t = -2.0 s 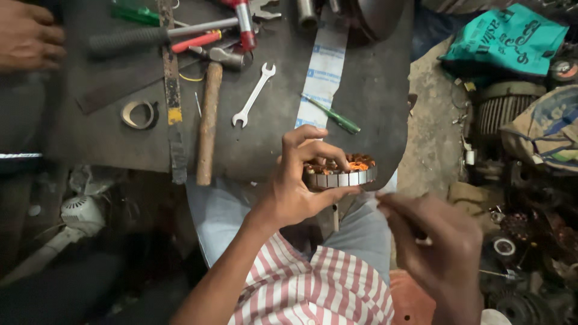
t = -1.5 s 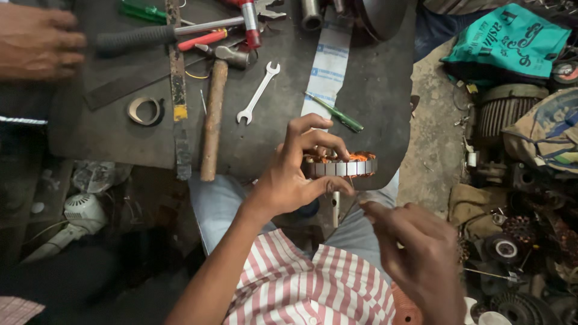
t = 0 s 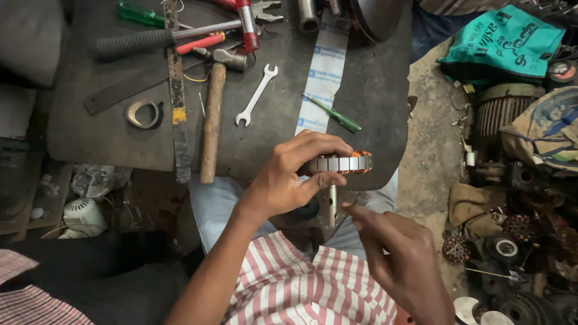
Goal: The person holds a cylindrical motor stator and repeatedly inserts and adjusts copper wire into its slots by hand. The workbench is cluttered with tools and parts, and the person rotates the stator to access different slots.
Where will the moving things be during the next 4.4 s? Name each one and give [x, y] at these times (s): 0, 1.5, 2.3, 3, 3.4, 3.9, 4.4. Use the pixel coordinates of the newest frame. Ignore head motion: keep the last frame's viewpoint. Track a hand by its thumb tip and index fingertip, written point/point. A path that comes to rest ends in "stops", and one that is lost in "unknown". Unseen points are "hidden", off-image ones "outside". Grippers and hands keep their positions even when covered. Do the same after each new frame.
motor stator with copper windings and shaft: [338, 163] [339, 172] [336, 169] [334, 160] [342, 160] [343, 168] [344, 173]
thin copper wire strand: [347, 200] hidden [361, 157] hidden hidden hidden hidden
left hand: [346, 186]/[346, 151] [354, 187]/[338, 136] [346, 187]/[316, 124] [343, 176]/[318, 124] [346, 161]/[350, 145] [356, 181]/[350, 155] [360, 195]/[352, 152]
right hand: [360, 229]/[349, 204] [368, 155]/[372, 142] [369, 166]/[371, 153] [358, 208]/[350, 187] [394, 182]/[393, 169] [397, 159]/[394, 143] [369, 149]/[366, 139]

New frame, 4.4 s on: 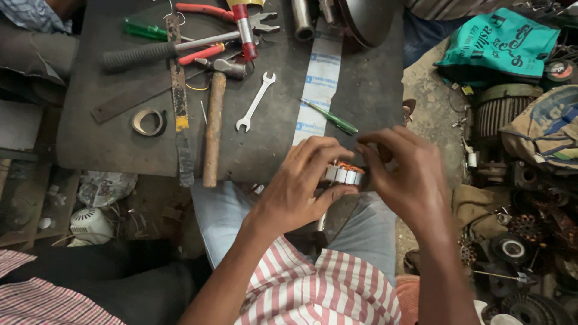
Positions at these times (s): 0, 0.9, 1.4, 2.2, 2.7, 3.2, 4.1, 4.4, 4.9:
motor stator with copper windings and shaft: [340, 174] [335, 176] [336, 171] [332, 154] [332, 160] [332, 162] [334, 178] [330, 178] [333, 175]
left hand: [356, 195]/[346, 153] [350, 192]/[313, 125] [346, 192]/[315, 128] [339, 159]/[324, 129] [344, 169]/[325, 143] [342, 171]/[323, 148] [348, 198]/[309, 119] [346, 195]/[306, 122] [343, 196]/[307, 126]
right hand: [364, 150]/[361, 140] [371, 170]/[375, 162] [368, 204]/[356, 184] [386, 154]/[397, 153] [368, 139]/[377, 132] [368, 138]/[378, 131] [344, 154]/[347, 140] [358, 172]/[361, 161] [358, 204]/[353, 187]

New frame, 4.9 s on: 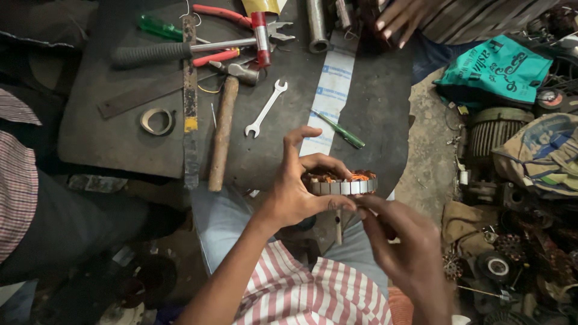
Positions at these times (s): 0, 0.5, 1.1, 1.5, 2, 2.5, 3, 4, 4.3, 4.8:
left hand: [350, 206]/[318, 134] [352, 204]/[323, 141] [349, 188]/[330, 146] [350, 191]/[332, 151] [348, 197]/[330, 155] [352, 210]/[320, 138] [353, 216]/[330, 126] [354, 219]/[336, 138] [352, 216]/[337, 137] [353, 205]/[353, 181]
right hand: [363, 215]/[360, 197] [363, 227]/[352, 203] [380, 182]/[387, 175] [370, 178]/[376, 169] [365, 174]/[371, 166] [358, 161]/[362, 150] [354, 159]/[356, 146] [370, 219]/[367, 199] [368, 223]/[366, 208] [356, 222]/[351, 204]

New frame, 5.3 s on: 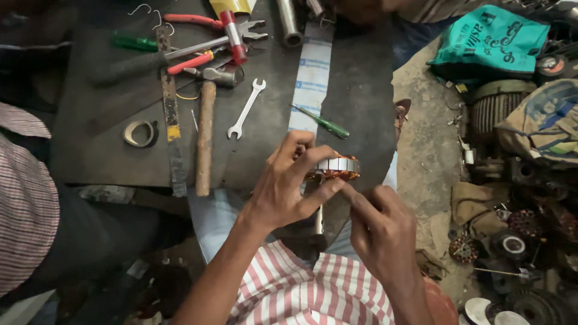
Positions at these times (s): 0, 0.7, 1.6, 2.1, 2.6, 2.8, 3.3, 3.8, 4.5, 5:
motor stator with copper windings and shaft: [330, 167] [326, 174] [329, 191] [326, 187] [329, 184] [330, 183] [331, 177] [328, 160] [329, 157] [327, 172]
left hand: [338, 185]/[326, 155] [337, 189]/[328, 161] [347, 213]/[320, 156] [340, 207]/[304, 139] [339, 199]/[312, 146] [338, 200]/[324, 153] [340, 195]/[335, 148] [330, 165]/[328, 144] [338, 165]/[325, 139] [342, 184]/[330, 160]
right hand: [357, 208]/[342, 182] [357, 176]/[359, 165] [347, 173]/[348, 163] [346, 160]/[354, 152] [356, 204]/[356, 192] [354, 209]/[351, 197] [357, 211]/[349, 194] [359, 206]/[354, 185] [369, 160]/[373, 150] [354, 158]/[353, 148]

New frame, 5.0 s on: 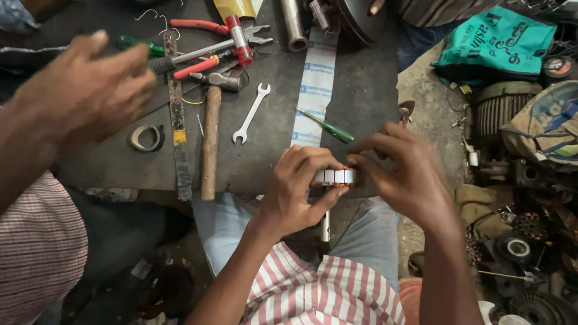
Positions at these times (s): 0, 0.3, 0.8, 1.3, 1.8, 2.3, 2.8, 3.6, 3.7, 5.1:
thin copper wire strand: hidden hidden hidden [352, 168] [349, 182] [346, 194] hidden hidden hidden hidden
left hand: [345, 188]/[334, 164] [344, 198]/[326, 160] [347, 205]/[307, 132] [338, 193]/[298, 135] [336, 195]/[303, 143] [337, 184]/[316, 144] [340, 178]/[336, 154] [343, 184]/[341, 162] [343, 187]/[341, 166] [343, 198]/[305, 142]
right hand: [357, 163]/[356, 152] [352, 164]/[351, 151] [336, 157]/[353, 142] [366, 173]/[372, 167] [348, 204]/[351, 195] [356, 207]/[357, 200] [371, 169]/[380, 157] [363, 171]/[366, 157] [360, 166]/[363, 154] [344, 154]/[353, 143]

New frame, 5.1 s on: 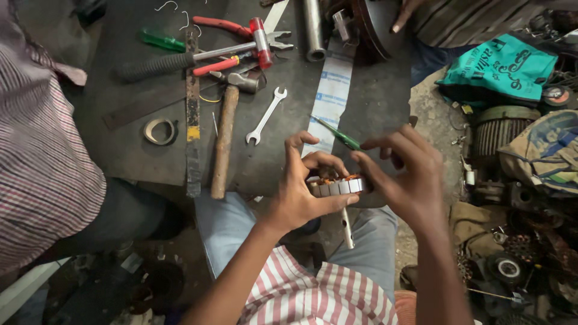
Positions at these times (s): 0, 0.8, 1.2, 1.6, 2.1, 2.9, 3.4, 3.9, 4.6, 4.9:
motor stator with copper windings and shaft: [337, 186] [342, 179] [348, 169] [346, 171] [345, 176] [345, 190] [341, 182] [344, 182] [343, 176] [343, 181]
thin copper wire strand: hidden [354, 206] [364, 193] [373, 182] hidden hidden [366, 177] hidden hidden hidden
left hand: [352, 202]/[318, 144] [350, 193]/[339, 164] [350, 169]/[350, 148] [361, 180]/[348, 154] [362, 190]/[348, 164] [362, 212]/[323, 148] [353, 199]/[321, 144] [355, 198]/[332, 151] [352, 188]/[343, 156] [352, 194]/[348, 158]
right hand: [356, 158]/[366, 148] [364, 220]/[358, 211] [367, 204]/[372, 190] [382, 191]/[386, 180] [382, 175]/[383, 163] [352, 162]/[365, 153] [377, 174]/[388, 170] [381, 196]/[387, 193] [355, 212]/[355, 199] [353, 216]/[349, 203]

